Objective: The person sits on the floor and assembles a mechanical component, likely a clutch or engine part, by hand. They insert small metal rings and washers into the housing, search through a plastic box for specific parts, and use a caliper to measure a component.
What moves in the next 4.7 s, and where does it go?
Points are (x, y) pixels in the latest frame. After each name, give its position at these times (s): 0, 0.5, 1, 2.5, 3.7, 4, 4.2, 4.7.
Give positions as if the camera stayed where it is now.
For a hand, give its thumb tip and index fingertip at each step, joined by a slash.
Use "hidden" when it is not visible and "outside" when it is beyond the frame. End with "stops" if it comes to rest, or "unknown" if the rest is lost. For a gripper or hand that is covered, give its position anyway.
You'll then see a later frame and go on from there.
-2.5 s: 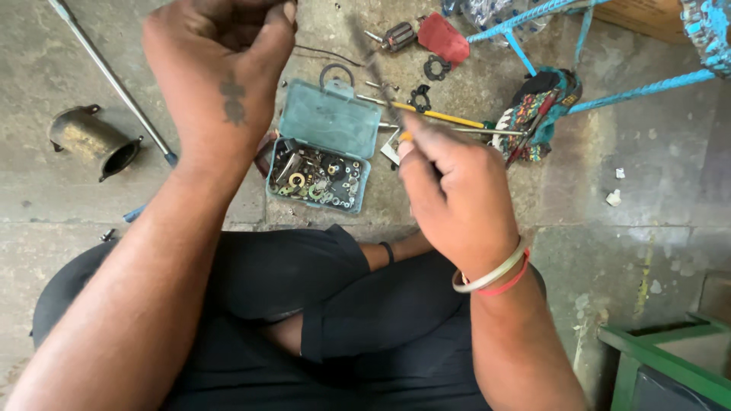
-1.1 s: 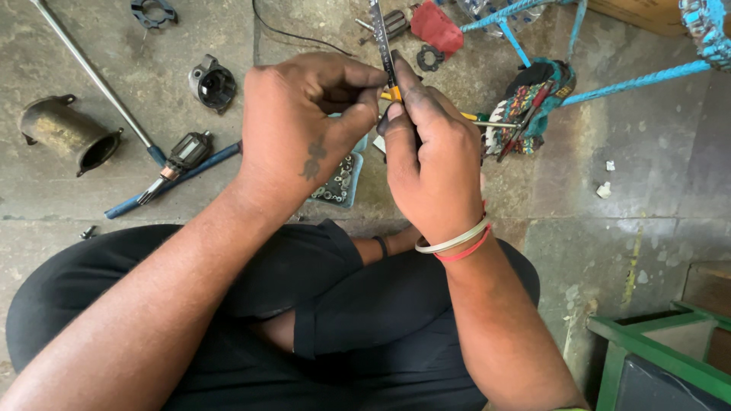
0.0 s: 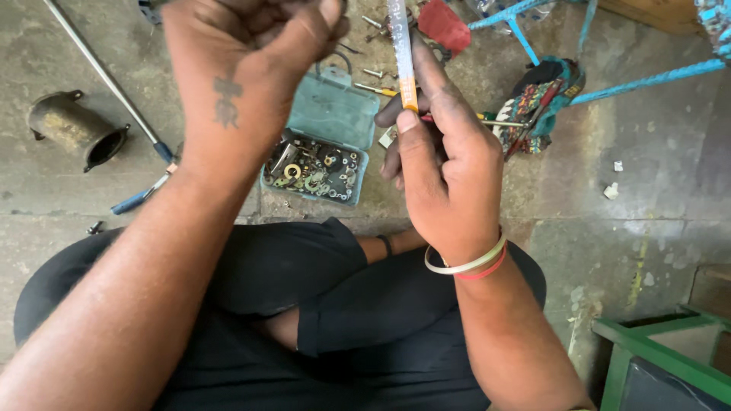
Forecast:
black and orange hacksaw blade: (408, 86) (391, 85) (393, 103) (411, 88) (398, 108) (387, 131) (384, 132) (360, 153)
small dark ring: hidden hidden (368, 37) (382, 43) (354, 42) (347, 42) hidden hidden
left hand: (324, 2)/(323, 5) (343, 25)/(363, 14) (336, 35)/(362, 27) (357, 47)/(363, 26) (357, 54)/(362, 43) (329, 38)/(335, 36) (324, 25)/(328, 25) outside
right hand: (410, 119)/(418, 53) (404, 113)/(405, 41) (410, 132)/(399, 47) (411, 115)/(425, 32) (406, 138)/(402, 61) (397, 158)/(384, 85) (394, 161)/(378, 90) (374, 180)/(353, 101)

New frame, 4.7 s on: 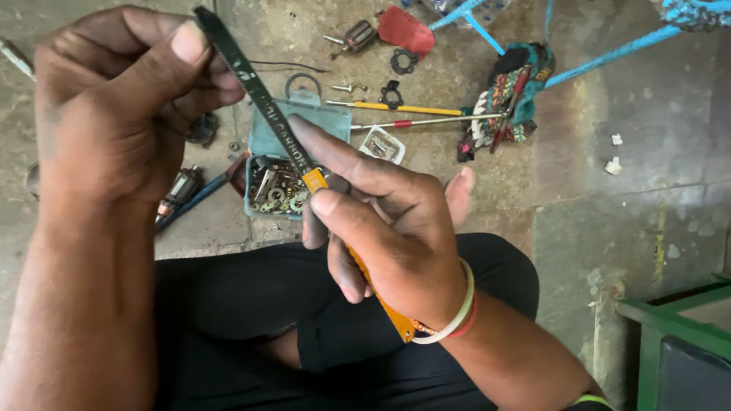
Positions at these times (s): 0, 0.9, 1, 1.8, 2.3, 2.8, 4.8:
black and orange hacksaw blade: (313, 176) (324, 145) (327, 141) (331, 132) (348, 119) (404, 101) (401, 143)
small dark ring: hidden (284, 97) (287, 99) (283, 85) (280, 76) hidden hidden
left hand: (197, 34)/(201, 46) (272, 97)/(279, 90) (277, 100)/(284, 91) (297, 116)/(301, 117) (260, 84)/(271, 78) (210, 29)/(221, 50) unknown
right hand: (327, 201)/(301, 127) (335, 169)/(315, 97) (337, 163)/(317, 93) (343, 148)/(324, 83) (353, 145)/(347, 70) (405, 110)/(409, 102) (325, 211)/(325, 205)

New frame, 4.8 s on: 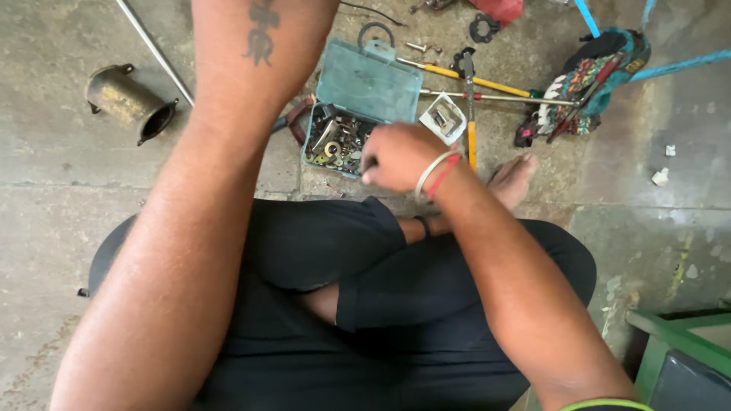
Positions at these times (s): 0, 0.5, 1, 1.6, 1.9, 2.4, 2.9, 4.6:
blue plastic parts box with hinged lid: (358, 114) (358, 114) (358, 114) (358, 114) (358, 114) (358, 114) (358, 114) (361, 147)
right hand: (367, 175)/(367, 170) (331, 193)/(333, 198) (310, 171)/(309, 172) (397, 132)/(384, 128) (452, 141)/(443, 136) (390, 161)/(362, 142) (387, 157)/(362, 155) (455, 120)/(437, 114)

